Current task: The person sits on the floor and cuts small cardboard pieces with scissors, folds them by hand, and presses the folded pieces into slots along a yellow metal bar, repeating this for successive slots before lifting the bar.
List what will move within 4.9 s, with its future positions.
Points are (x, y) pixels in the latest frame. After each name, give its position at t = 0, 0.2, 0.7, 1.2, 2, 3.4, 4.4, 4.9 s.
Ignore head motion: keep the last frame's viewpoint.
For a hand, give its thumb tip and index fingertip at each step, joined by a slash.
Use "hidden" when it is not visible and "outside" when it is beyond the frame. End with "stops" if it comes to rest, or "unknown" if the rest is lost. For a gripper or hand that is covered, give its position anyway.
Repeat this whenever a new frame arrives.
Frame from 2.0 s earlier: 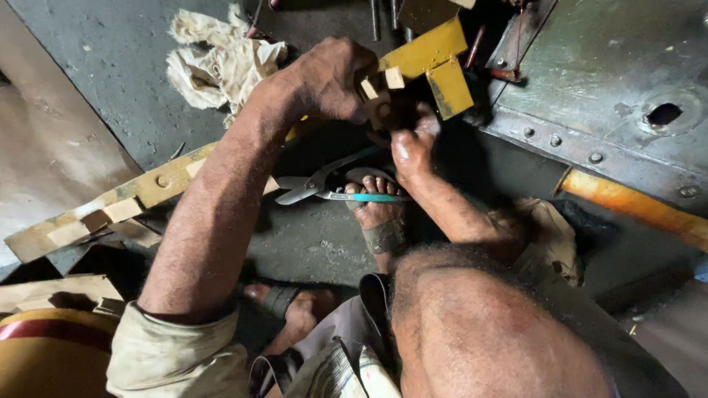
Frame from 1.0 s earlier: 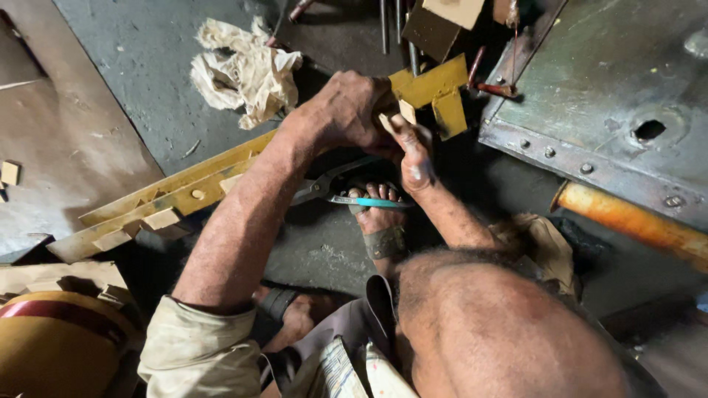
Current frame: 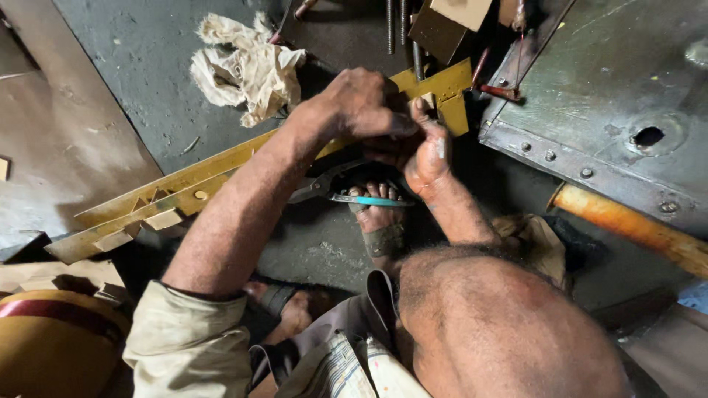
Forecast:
yellow metal channel bar: (246, 163) (302, 146) (254, 162) (252, 153) stops
folded cardboard piece: (424, 104) (425, 105) (421, 106) (402, 120) (417, 204) (380, 215) (411, 199) (417, 200)
left hand: (405, 128)/(376, 122) (384, 138)/(383, 120) (385, 135)/(383, 111) (380, 130)/(356, 89) (394, 239)/(392, 204) (361, 158)/(369, 174) (405, 207)/(396, 189) (405, 219)/(400, 203)
right hand: (423, 104)/(393, 108) (421, 100)/(390, 105) (419, 105)/(387, 116) (423, 136)/(437, 115) (444, 165)/(426, 157) (389, 212)/(385, 200) (413, 205)/(434, 173) (425, 199)/(419, 176)

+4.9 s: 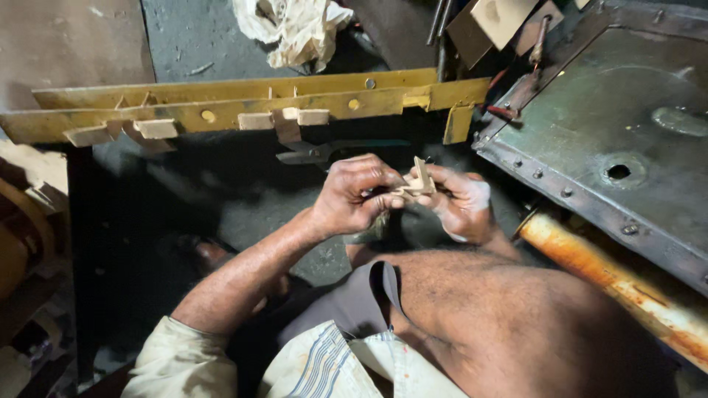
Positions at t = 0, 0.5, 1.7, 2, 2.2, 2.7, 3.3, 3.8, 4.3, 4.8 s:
yellow metal channel bar: (252, 102) (252, 102) (255, 102) (252, 103) (252, 98) (253, 88) (253, 88) (253, 88) (253, 88) (286, 95)
folded cardboard piece: (417, 184) (410, 133) (421, 103) (416, 99) (414, 93) (399, 99) stops
teal-handled scissors: (323, 154) (323, 154) (323, 154) (323, 154) (323, 154) (269, 158) (313, 155) outside hidden hidden
left hand: (402, 199)/(401, 181) (407, 173)/(395, 132) (418, 106)/(413, 70) (419, 102)/(412, 86) (421, 100)/(408, 88) (390, 170)/(389, 132) (208, 355)/(190, 320) (178, 374)/(146, 317) (145, 299)/(100, 294) outside
right hand: (418, 192)/(418, 169) (426, 148)/(430, 134) (420, 104)/(431, 69) (423, 97)/(430, 67) (428, 99)/(431, 77) (338, 186)/(342, 147) (375, 148)/(362, 127) outside outside (332, 111)/(332, 80)

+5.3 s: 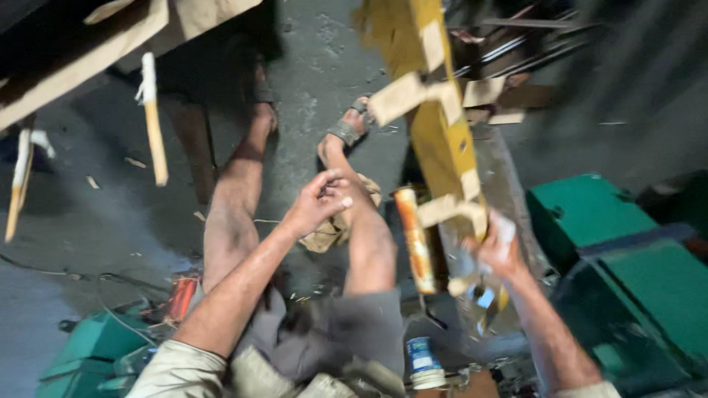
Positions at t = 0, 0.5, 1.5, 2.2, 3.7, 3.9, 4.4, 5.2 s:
yellow metal channel bar: (442, 138) (260, 302) (95, 363) (145, 299) (62, 277) (48, 278) (50, 267) (113, 206)
folded cardboard piece: (462, 285) outside (271, 379) (320, 264) (238, 210) (256, 212) (247, 177) (216, 65)
left hand: (351, 202)/(348, 170) (175, 286)/(202, 297) outside (2, 367)/(48, 278) outside/(18, 255) outside outside outside/(24, 248)
right hand: (460, 238)/(462, 204) (392, 367)/(371, 333) (225, 383)/(180, 337) (250, 326)/(188, 245) (114, 323)/(91, 208) (107, 315)/(83, 211) (81, 295)/(66, 197) (185, 191)/(214, 164)

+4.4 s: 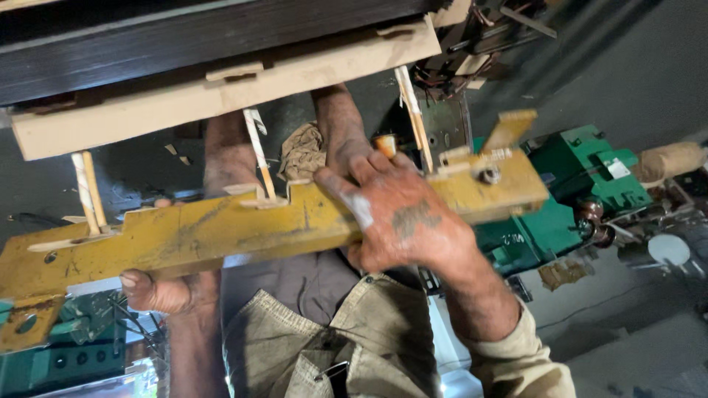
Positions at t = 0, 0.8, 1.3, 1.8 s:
yellow metal channel bar: (271, 227) (291, 171) (268, 130) (267, 101)
folded cardboard piece: (451, 166) (421, 75) (421, 51) (408, 20)
left hand: (132, 280)/(140, 222) (146, 227)/(148, 202) (149, 170)/(142, 140) (161, 134)/(162, 112)
right hand: (362, 249)/(323, 175) (392, 169)/(359, 135) (377, 146)/(338, 86) (363, 127)/(343, 56)

